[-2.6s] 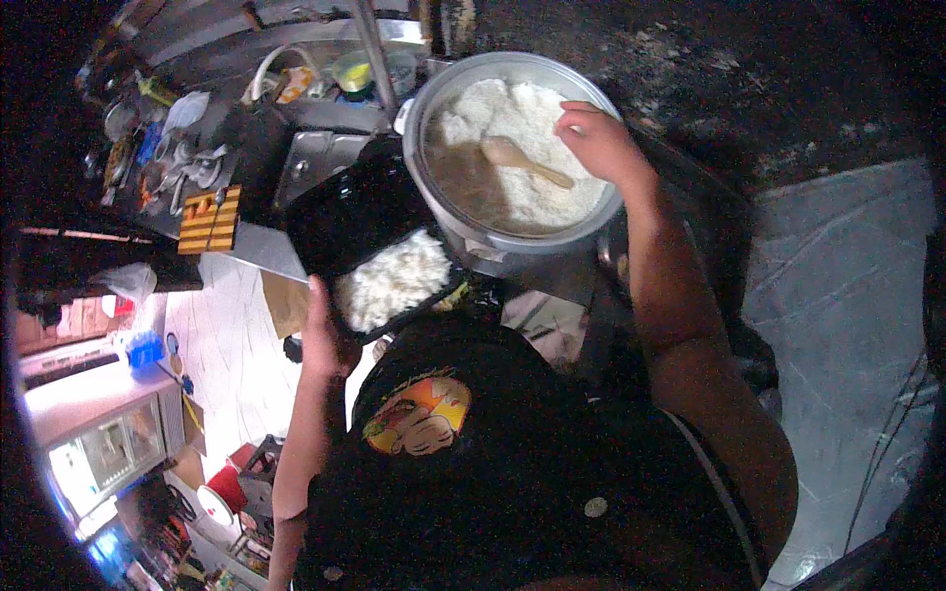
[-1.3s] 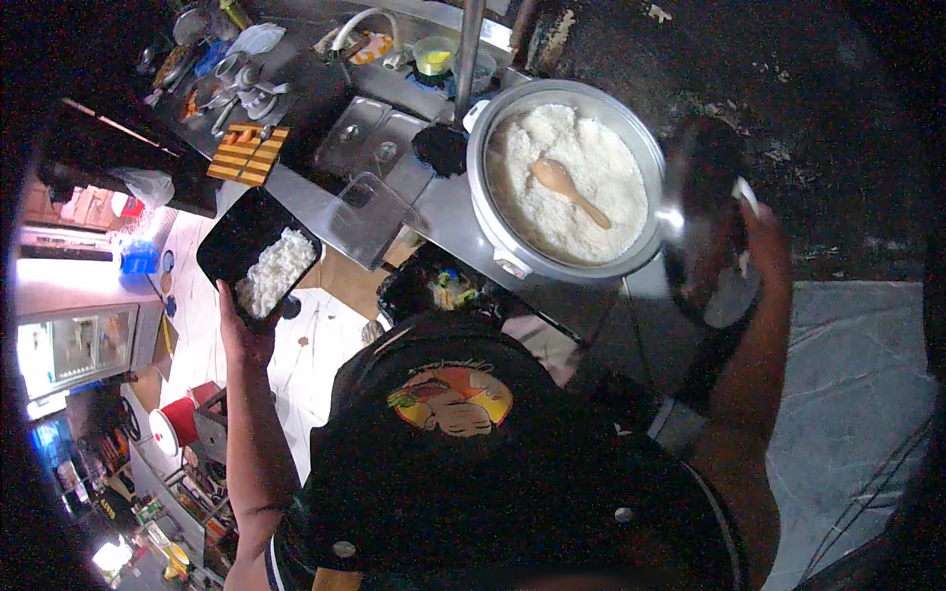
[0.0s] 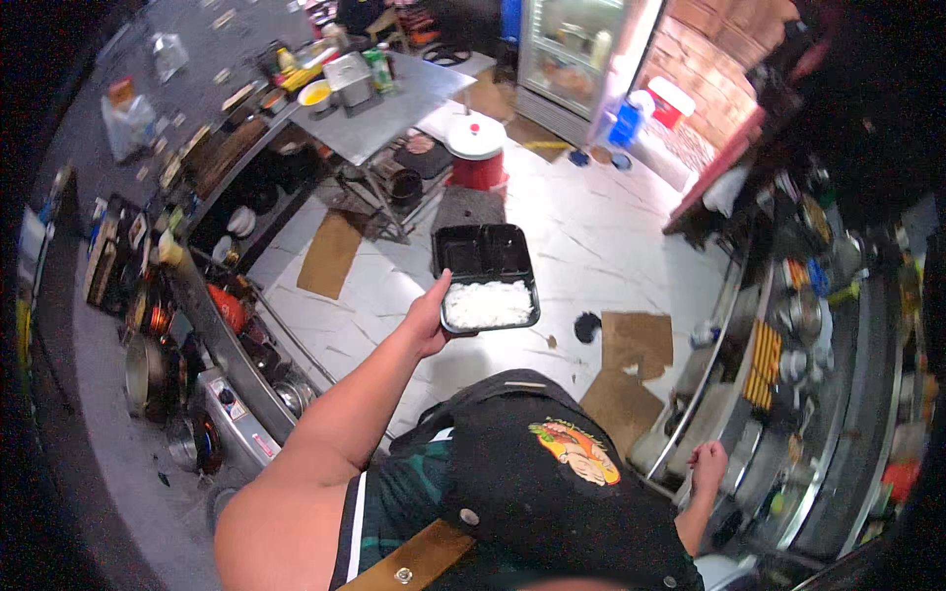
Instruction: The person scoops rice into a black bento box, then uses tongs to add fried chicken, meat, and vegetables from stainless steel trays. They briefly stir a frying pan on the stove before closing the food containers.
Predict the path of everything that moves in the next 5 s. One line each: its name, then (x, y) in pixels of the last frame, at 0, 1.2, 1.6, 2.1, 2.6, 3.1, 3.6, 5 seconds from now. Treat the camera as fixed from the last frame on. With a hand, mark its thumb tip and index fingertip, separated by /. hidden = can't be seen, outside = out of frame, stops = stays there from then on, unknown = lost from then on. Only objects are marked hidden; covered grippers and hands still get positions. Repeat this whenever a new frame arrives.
black bento box with rice: (485, 278) (244, 260) (198, 220) (190, 197) (161, 207) (133, 238) (140, 251) (180, 164)
black-tipped metal tongs: hidden hidden hidden hidden hidden hidden (147, 253) (235, 132)
left hand: (445, 271)/(473, 280) (241, 316)/(266, 300) (198, 269)/(217, 258) (193, 242)/(207, 232) (176, 249)/(187, 238) (149, 279)/(160, 263) (144, 274)/(154, 277) (183, 196)/(196, 193)
right hand: (703, 450)/(702, 452) (457, 198)/(457, 199) (460, 228)/(451, 232) (320, 158)/(323, 160) (218, 171)/(222, 182) (191, 183)/(198, 182) (149, 244)/(141, 238) (243, 132)/(250, 129)

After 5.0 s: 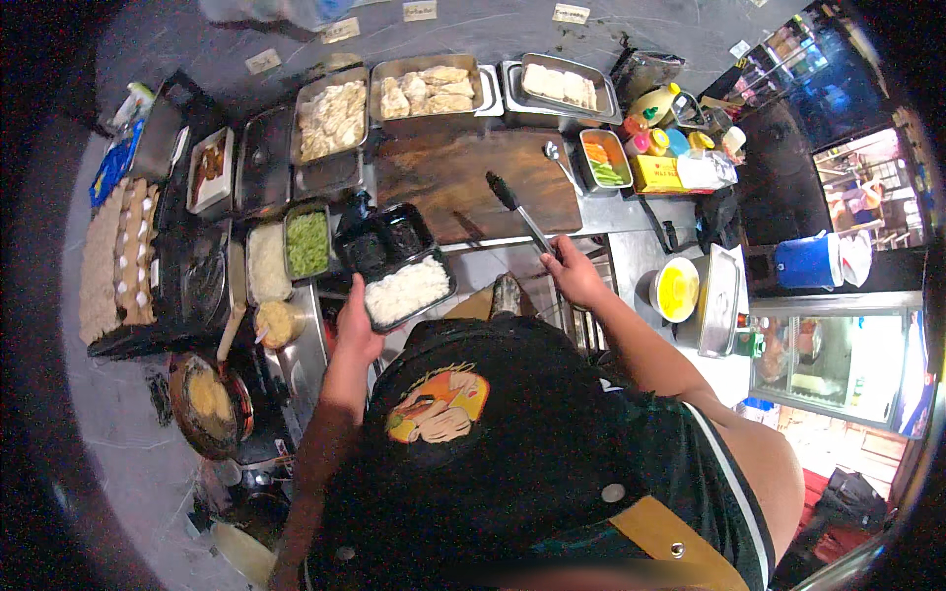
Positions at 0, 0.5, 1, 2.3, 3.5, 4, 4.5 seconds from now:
black bento box with rice: (396, 266) (529, 190) (636, 220) (651, 227) stops
black-tipped metal tongs: (522, 216) (626, 162) (696, 187) (612, 96) (596, 242) (600, 246) (629, 245)
steel tray of breaded fillets: (427, 90) (427, 90) (427, 90) (419, 106) (435, 205) (434, 204) (438, 198)
steel tray of pale crumbed cutlets: (560, 86) (560, 86) (560, 86) (552, 92) (544, 205) (526, 191) (526, 191)
rectangular steel pan lid: (486, 90) (486, 90) (486, 90) (486, 90) (486, 90) (486, 90) (447, 89)
left hand: (355, 275)/(384, 274) (487, 198)/(491, 205) (614, 216)/(600, 226) (409, 131)/(414, 138) (401, 207)/(401, 207) (396, 212)/(390, 202) (443, 129)/(446, 103)
right hand: (543, 258)/(552, 246) (639, 202)/(640, 199) (695, 228)/(694, 227) (596, 119)/(596, 120) (567, 252)/(562, 251) (570, 264)/(573, 273) (615, 266)/(619, 273)

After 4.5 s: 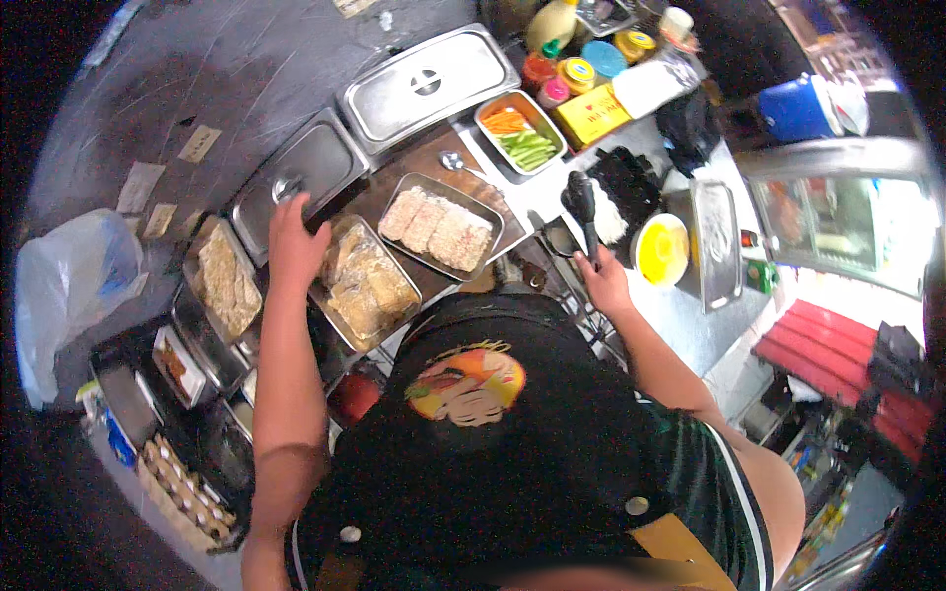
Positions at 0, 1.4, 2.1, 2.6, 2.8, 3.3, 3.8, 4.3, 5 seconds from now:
black-tipped metal tongs: (587, 222) (493, 181) (486, 213) (583, 183) (611, 169) (524, 145) (429, 205) (359, 237) (344, 206)
steel tray of floured chicken: (226, 279) (226, 279) (226, 279) (226, 279) (226, 279) (226, 279) (226, 279) (203, 316) (235, 290)
rectangular steel pan lid: (294, 183) (209, 326) (206, 342) (206, 342) (206, 342) (206, 342) hidden hidden hidden
rectangular steel pan lid: (429, 84) (429, 84) (429, 84) (429, 84) (422, 90) (209, 309) (215, 332) (205, 336) (205, 336)
left hand: (320, 224)/(304, 194) (210, 307)/(188, 315) (198, 264)/(190, 266) (454, 116)/(449, 72) (457, 122)/(450, 68) (252, 324)/(198, 297) (227, 311)/(201, 312) (216, 350)/(212, 341) (251, 321)/(249, 325)
right hand: (578, 257)/(586, 256) (499, 235)/(505, 232) (514, 266)/(517, 254) (600, 226)/(593, 232) (636, 204)/(630, 221) (555, 177)/(550, 188) (458, 245)/(465, 247) (389, 282)/(403, 269) (351, 264)/(356, 256)

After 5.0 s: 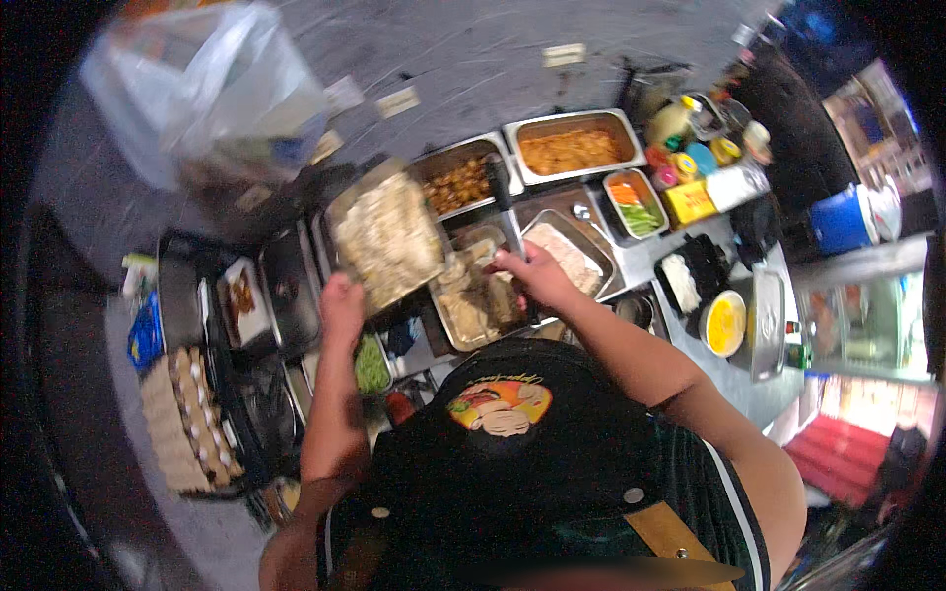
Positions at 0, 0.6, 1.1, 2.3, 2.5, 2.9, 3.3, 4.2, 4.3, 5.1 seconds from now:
black-tipped metal tongs: (506, 210) (557, 199) (565, 214) (396, 239) (348, 259) (316, 260) (340, 257) (633, 286) (668, 294) (734, 326)
steel tray of floured chicken: (387, 236) (472, 223) (486, 229) (342, 270) (300, 284) (283, 274) (286, 281) (276, 282) stops
rectangular steel pan lid: (365, 305) (365, 305) (349, 257) (296, 336) (296, 336) (296, 336) (296, 336) hidden hidden hidden
left hand: (360, 286)/(355, 289) (426, 261)/(424, 266) (357, 255)/(348, 261) (308, 320)/(326, 316) (275, 339)/(290, 329) (264, 319)/(265, 315) (258, 326)/(257, 322) (576, 322)/(570, 319) (620, 322)/(614, 324) (654, 271)/(645, 269)
right hand: (499, 257)/(497, 257) (547, 246)/(544, 248) (553, 251)/(555, 261) (395, 291)/(397, 276) (348, 304)/(347, 289) (312, 295)/(315, 284) (343, 289)/(353, 283) (635, 322)/(632, 323) (670, 327)/(662, 328) (739, 355)/(735, 355)

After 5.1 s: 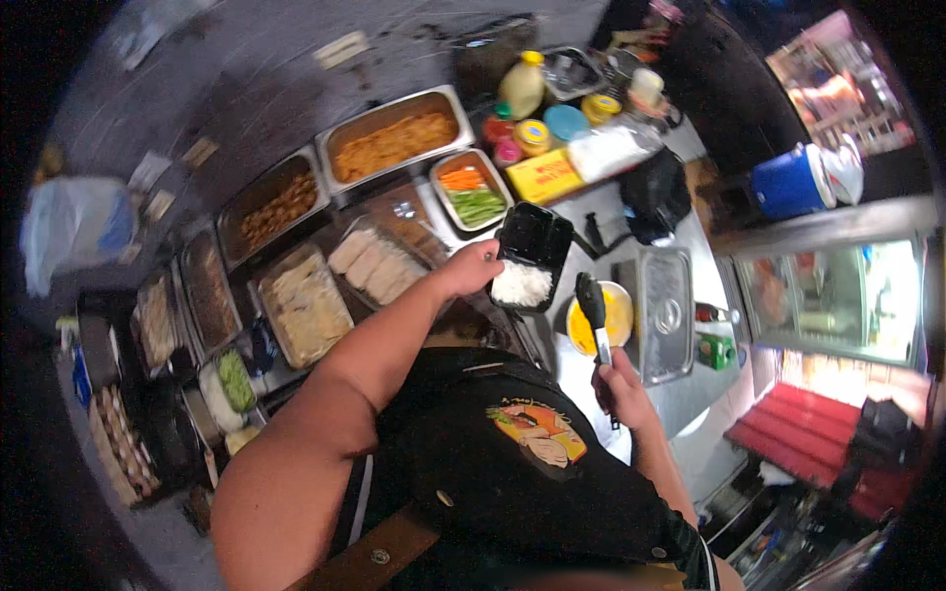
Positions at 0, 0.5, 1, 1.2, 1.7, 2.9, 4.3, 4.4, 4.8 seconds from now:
black bento box with rice: (529, 257) (305, 306) (269, 302) (255, 285) (264, 230) (319, 211) (315, 217) stops
black-tipped metal tongs: (599, 332) (412, 149) (398, 149) (391, 152) (405, 131) (325, 181) (318, 180) (313, 180) (300, 168)
portion of orange fishcake: hidden hidden hidden hidden hidden (287, 208) (288, 220) (285, 223) (271, 221)
left hand: (501, 266)/(490, 265) (288, 340)/(291, 317) (256, 351)/(251, 324) (239, 330)/(249, 303) (256, 277)/(255, 260) (308, 244)/(305, 222) (303, 252)/(301, 229) stops
right hand: (604, 369)/(600, 368) (441, 168)/(454, 143) (427, 147)/(421, 132) (424, 143)/(415, 133) (436, 128)/(439, 116) (358, 175)/(362, 158) (352, 151)/(339, 140) (350, 148)/(345, 137) (330, 154)/(331, 137)

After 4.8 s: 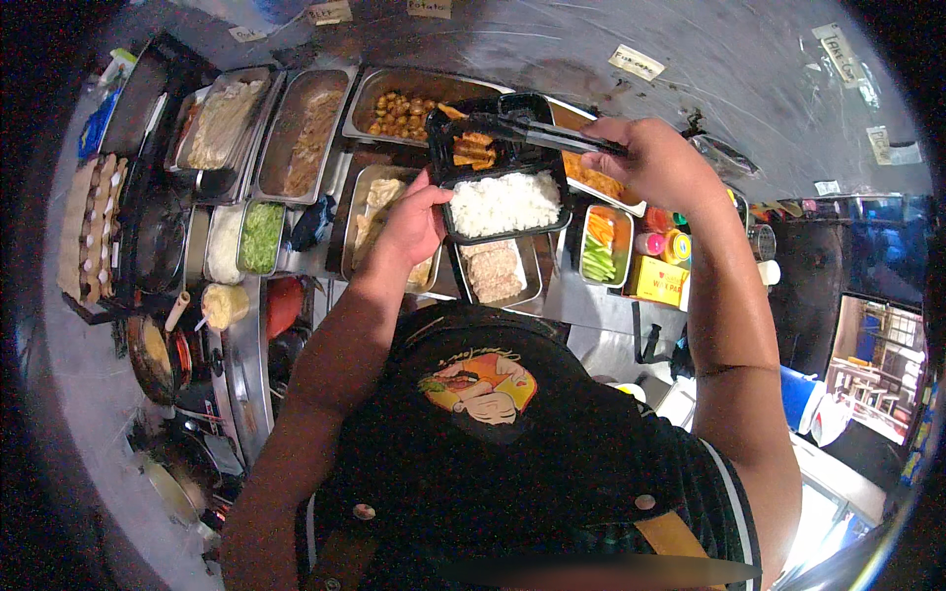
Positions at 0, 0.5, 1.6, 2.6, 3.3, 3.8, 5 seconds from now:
black bento box with rice: (498, 168) (452, 181) (302, 212) (368, 161) (300, 204) (306, 194) (339, 189)
black-tipped metal tongs: (544, 134) (524, 121) (450, 128) (392, 110) (437, 127) (438, 122) (396, 151)
portion of orange fishcake: (471, 148) (426, 163) (281, 201) (343, 145) (276, 197) (286, 182) (317, 172)
portion of baby potatoes: hidden hidden hidden (338, 128) (273, 179) (281, 165) (313, 147)
portion of baby potatoes: hidden hidden hidden hidden hidden (405, 118) (332, 154)
left hand: (450, 192)/(460, 161) (401, 201)/(413, 176) (257, 235)/(273, 208) (323, 177)/(334, 158) (258, 230)/(272, 205) (269, 217)/(282, 191) (296, 208)/(307, 184)
right hand: (590, 159)/(590, 138) (558, 154)/(565, 125) (473, 141)/(484, 129) (415, 143)/(439, 119) (467, 138)/(482, 128) (461, 136)/(478, 120) (423, 185)/(446, 156)

